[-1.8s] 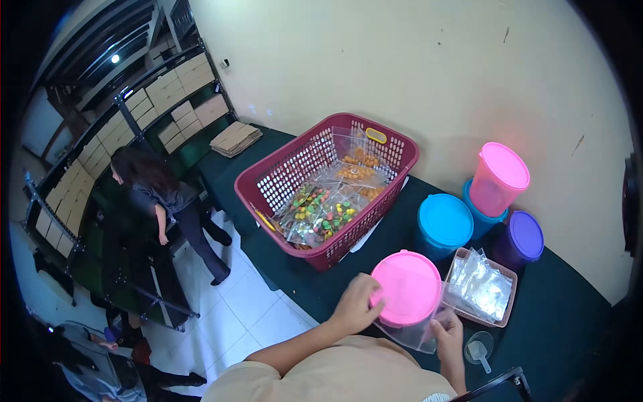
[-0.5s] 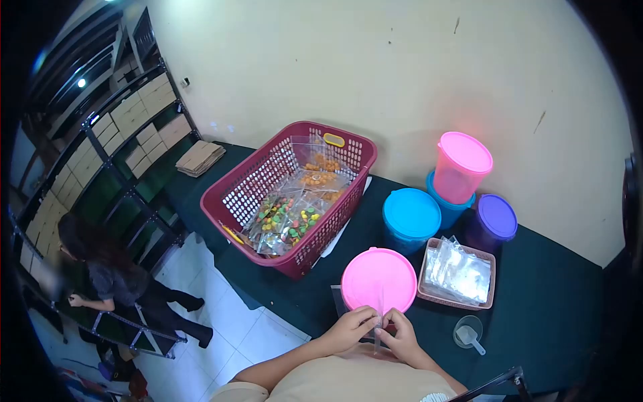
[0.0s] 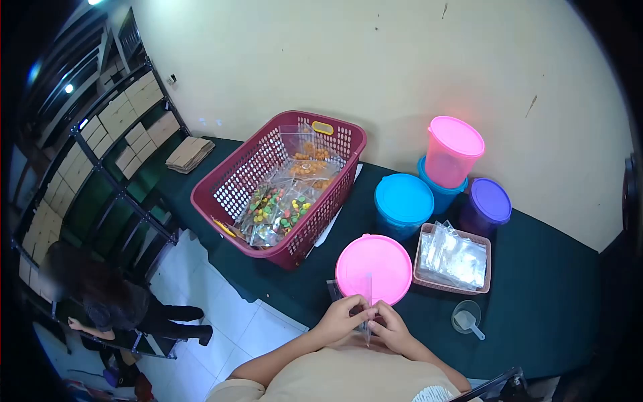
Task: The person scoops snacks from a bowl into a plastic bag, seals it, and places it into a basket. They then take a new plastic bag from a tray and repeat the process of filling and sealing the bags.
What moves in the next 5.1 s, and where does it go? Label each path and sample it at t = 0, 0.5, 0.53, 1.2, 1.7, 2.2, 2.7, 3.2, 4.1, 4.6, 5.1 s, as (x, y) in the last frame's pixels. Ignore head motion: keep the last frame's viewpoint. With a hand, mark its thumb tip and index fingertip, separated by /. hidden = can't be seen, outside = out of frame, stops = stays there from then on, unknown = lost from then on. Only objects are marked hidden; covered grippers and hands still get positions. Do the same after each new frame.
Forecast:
clear zip bag for colorful snacks: (356, 305) (353, 302) (352, 297) (347, 290) (326, 292) (330, 289) (357, 303) (348, 296) (357, 301) (362, 306) (337, 293)
left hand: (374, 313)/(370, 312) (367, 313)/(360, 313) (365, 313)/(359, 313) (340, 314)/(337, 305) (370, 338)/(387, 289) (368, 339)/(394, 291) (363, 333)/(382, 284) (367, 341)/(392, 298) (377, 346)/(406, 304) (371, 340)/(393, 299) (349, 323)/(333, 272)
right hand: (366, 325)/(370, 318) (369, 318)/(371, 315) (371, 317)/(373, 314) (387, 308)/(386, 301) (378, 307)/(373, 296) (378, 311)/(373, 300) (382, 311)/(379, 301) (384, 297)/(387, 286) (384, 286)/(390, 279) (378, 297)/(389, 285) (378, 314)/(378, 304)

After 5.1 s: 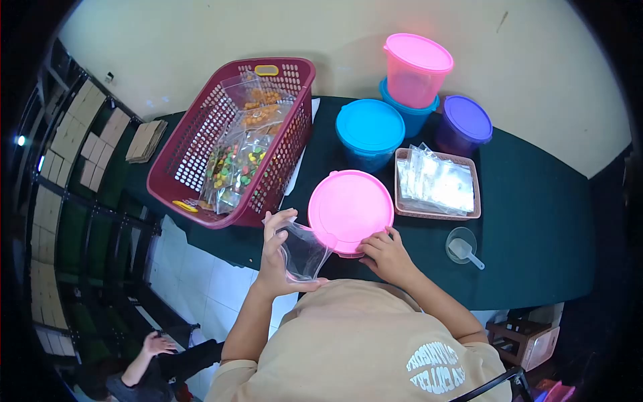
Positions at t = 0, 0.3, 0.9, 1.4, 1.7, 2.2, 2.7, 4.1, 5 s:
clear zip bag for colorful snacks: (303, 253) (297, 264) (259, 273) (262, 269) (281, 269) (290, 241) (293, 237) (285, 215) (277, 217)
round pink lid: (351, 211) (350, 211) (350, 213) (366, 140) (372, 127) stops
small translucent scoop: (464, 251) (464, 251) (464, 251) (464, 251) (464, 251) (464, 251) (462, 250) hidden (339, 227)
left hand: (329, 282)/(290, 232) (327, 291)/(271, 254) (320, 302)/(213, 315) (320, 292)/(221, 293) (326, 287)/(245, 274) (312, 255)/(267, 212) (312, 244)/(275, 203) (304, 225)/(287, 184) (292, 239)/(274, 189)
right hand: (363, 261)/(361, 249) (363, 255)/(362, 249) (363, 253)/(364, 248) (376, 181)/(379, 177) (374, 155)/(376, 149) (468, 248)/(479, 242) (464, 262)/(469, 260) (363, 242)/(366, 239) (359, 229)/(354, 227)

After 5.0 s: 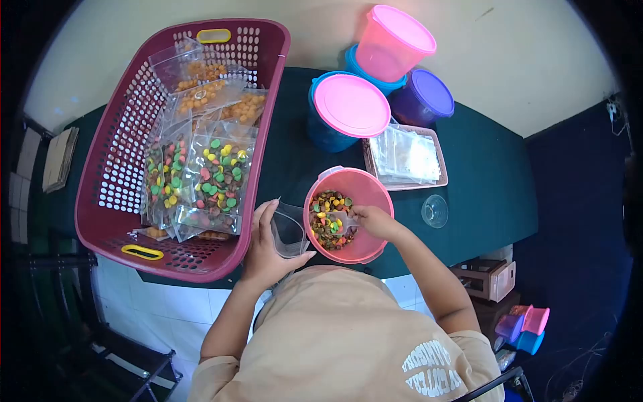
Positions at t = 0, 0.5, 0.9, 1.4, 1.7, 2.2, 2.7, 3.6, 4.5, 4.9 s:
clear zip bag for colorful snacks: (285, 235) (294, 241) (294, 250) (292, 246) (292, 246) (292, 243) (292, 242) (282, 256) (288, 249) (291, 245)
small translucent scoop: (339, 222) (360, 217) (337, 244) (322, 246) (346, 211) (331, 219) (338, 221) (320, 254) (335, 232) (337, 221)
left hand: (308, 255)/(273, 200) (326, 265)/(303, 209) (338, 273)/(324, 216) (333, 273)/(311, 219) (319, 268)/(292, 214) (317, 261)/(289, 210) (320, 261)/(289, 208) (334, 274)/(320, 220) unknown
right hand: (356, 219)/(349, 217) (390, 211)/(386, 209) (383, 227)/(372, 219) (375, 240)/(368, 226) (364, 204)/(360, 198) (348, 215)/(344, 210) (355, 211)/(362, 207) (364, 220)/(373, 213) (349, 223)/(347, 222) (342, 212)/(344, 213)

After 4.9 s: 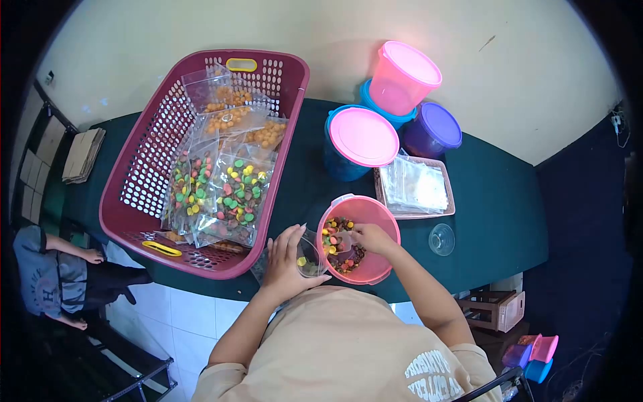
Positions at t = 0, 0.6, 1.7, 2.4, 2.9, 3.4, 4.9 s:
clear zip bag for colorful snacks: (300, 258) (303, 255) (303, 273) (287, 267) (305, 279) (278, 285) (303, 265)
round pink lid: (364, 137) (364, 137) (364, 137) (364, 137) (365, 137) (369, 159) (364, 234)
small translucent scoop: (345, 240) (357, 235) (452, 210) (442, 245) stops
left hand: (325, 279)/(302, 227) (327, 277)/(307, 226) (326, 329)/(267, 227) (313, 321)/(231, 231) (323, 314)/(269, 242) (302, 321)/(238, 256) (324, 301)/(273, 234)
right hand: (350, 235)/(352, 236) (371, 224)/(372, 230) (473, 213)/(474, 219) (440, 252)/(445, 253) (384, 189)/(386, 174) (374, 214)/(371, 193) (401, 215)/(393, 203)

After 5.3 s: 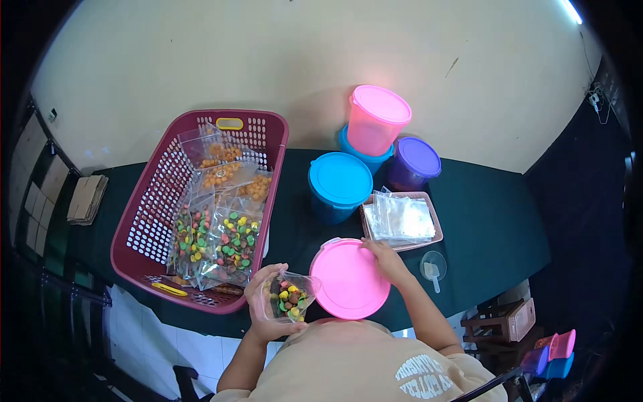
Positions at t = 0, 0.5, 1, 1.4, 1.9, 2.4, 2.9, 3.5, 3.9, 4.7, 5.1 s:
clear zip bag for colorful snacks: (290, 297) (309, 313) (425, 305) (432, 272) (410, 303) (420, 312) (409, 321) (417, 324) (418, 318) (427, 315) (393, 330)
left hand: (311, 328)/(263, 272) (328, 340)/(276, 282) (417, 335)/(388, 271) (390, 284)/(383, 278) (372, 305)/(368, 296) (374, 310)/(375, 308) (380, 316)/(378, 314) (392, 316)/(388, 314) (398, 315)/(393, 312) (395, 327)/(401, 325) (356, 336)/(354, 328)
right hand: (375, 257)/(363, 246) (369, 257)/(362, 243) (413, 287)/(394, 267) (429, 260)/(424, 252) (410, 288)/(403, 278) (427, 283)/(418, 280) (416, 292)/(411, 290) (410, 308)/(405, 302) (407, 311)/(404, 306) (440, 282)/(438, 279) (404, 335)/(386, 312)

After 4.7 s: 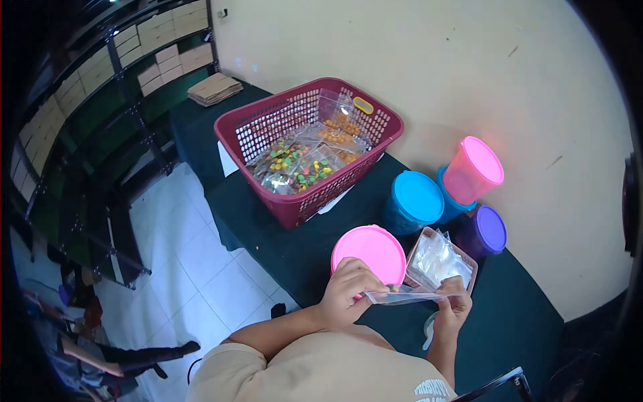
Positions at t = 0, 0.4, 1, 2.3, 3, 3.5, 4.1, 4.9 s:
clear zip bag for colorful snacks: (407, 294) (371, 287) (389, 242) (330, 169) hidden hidden hidden hidden
stack of empty clear bags: (439, 263) (439, 263) (439, 263) (441, 265) (458, 257) (378, 282) (321, 260) (358, 257)
single empty clear bag: hidden hidden hidden hidden hidden (459, 279) (443, 269) (483, 267)
left hand: (375, 294)/(381, 291) (342, 260)/(346, 257) (361, 265)/(362, 250) (340, 263)/(346, 262) (389, 275)/(390, 248) (386, 285)/(387, 270) (319, 270)/(314, 249) (356, 267)/(356, 248)
right hand: (436, 295)/(437, 295) (372, 328)/(376, 299) (394, 277)/(398, 268) (430, 280)/(436, 273) (490, 279)/(490, 272) (444, 282)/(433, 278) (427, 277)/(435, 262) (487, 279)/(485, 273)

